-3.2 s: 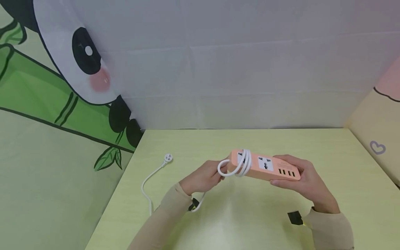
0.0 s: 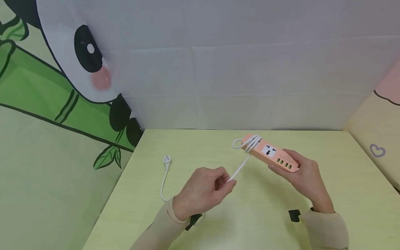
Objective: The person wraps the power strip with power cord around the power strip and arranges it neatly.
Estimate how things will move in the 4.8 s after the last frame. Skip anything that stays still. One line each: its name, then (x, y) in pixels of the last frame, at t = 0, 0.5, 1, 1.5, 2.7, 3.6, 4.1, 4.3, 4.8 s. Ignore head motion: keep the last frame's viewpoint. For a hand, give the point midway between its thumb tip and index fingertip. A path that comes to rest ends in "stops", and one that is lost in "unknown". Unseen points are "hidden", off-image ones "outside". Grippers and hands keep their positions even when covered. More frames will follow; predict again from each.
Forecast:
pink power strip with white cord: (269, 153) (270, 153) (269, 154) (266, 156) (255, 169) (251, 176) (247, 183) stops
left hand: (225, 186) (225, 182) (220, 171) (219, 168) (221, 137) (229, 134) (229, 140) (228, 141) (229, 145)
right hand: (269, 159) (269, 160) (269, 160) (265, 162) (256, 175) (252, 183) (249, 190) stops

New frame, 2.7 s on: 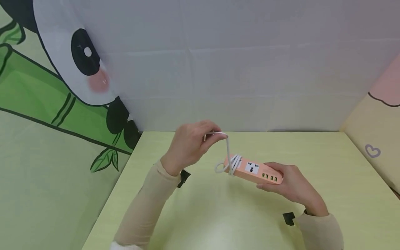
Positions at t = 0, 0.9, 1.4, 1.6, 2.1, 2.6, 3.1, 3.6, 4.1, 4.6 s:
pink power strip with white cord: (251, 170) (248, 177) (243, 185) (243, 186) (245, 186) (248, 182) (251, 180) (253, 178) (256, 172) (256, 170)
left hand: (216, 138) (225, 135) (225, 141) (224, 142) (226, 146) (226, 150) (228, 156) (224, 161) (222, 165) (221, 170)
right hand: (253, 176) (249, 185) (246, 191) (245, 192) (246, 190) (251, 185) (254, 183) (255, 181) (258, 178) (259, 175)

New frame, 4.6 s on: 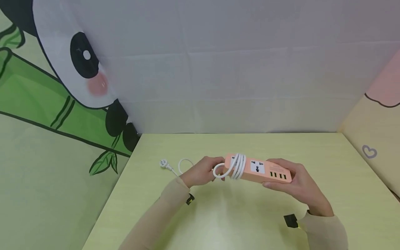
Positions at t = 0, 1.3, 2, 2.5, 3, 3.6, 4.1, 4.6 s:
pink power strip with white cord: (256, 169) (258, 161) (257, 156) (256, 157) (254, 159) (251, 161) (249, 163) (246, 167)
left hand: (221, 170) (222, 180) (219, 182) (215, 184) (213, 182) (217, 177) (217, 168) (219, 158)
right hand: (259, 173) (260, 166) (258, 163) (256, 164) (254, 165) (252, 168) (249, 170) (246, 173)

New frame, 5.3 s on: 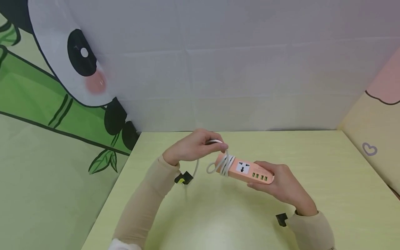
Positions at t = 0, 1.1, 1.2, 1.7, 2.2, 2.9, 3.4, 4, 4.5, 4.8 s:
pink power strip with white cord: (242, 170) (238, 178) (238, 179) (239, 179) (243, 178) (248, 172) (251, 167) (254, 164) (253, 161) (252, 161)
left hand: (219, 150) (226, 147) (226, 149) (225, 153) (223, 157) (223, 161) (221, 172) (225, 179) (225, 186) (226, 187)
right hand: (243, 175) (239, 183) (239, 184) (241, 184) (245, 181) (251, 177) (254, 171) (257, 168) (256, 165) (254, 166)

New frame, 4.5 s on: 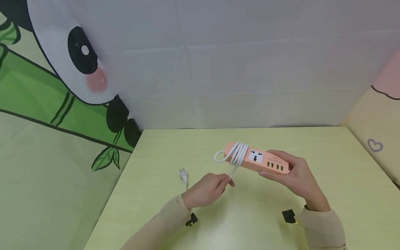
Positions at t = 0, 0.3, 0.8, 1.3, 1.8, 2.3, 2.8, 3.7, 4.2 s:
pink power strip with white cord: (255, 158) (254, 158) (252, 159) (252, 158) (252, 158) (253, 158) (254, 158) (248, 166) (243, 172)
left hand: (227, 183) (228, 185) (225, 185) (222, 184) (221, 183) (221, 183) (219, 181) (219, 159) (219, 155)
right hand: (257, 163) (256, 163) (253, 163) (252, 163) (252, 164) (254, 163) (254, 164) (249, 171) (244, 178)

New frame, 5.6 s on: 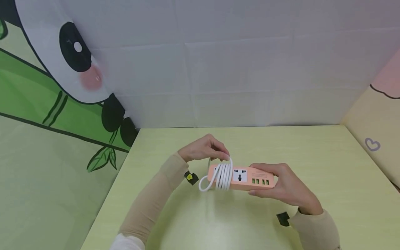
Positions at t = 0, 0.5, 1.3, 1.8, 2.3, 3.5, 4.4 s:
pink power strip with white cord: (239, 177) (241, 179) (245, 170) (252, 161) (252, 159) (250, 157) (251, 155)
left hand: (223, 159) (223, 163) (219, 164) (219, 171) (221, 174) (228, 185) (225, 184)
right hand: (242, 181) (244, 182) (248, 175) (255, 166) (255, 163) (253, 161) (252, 160)

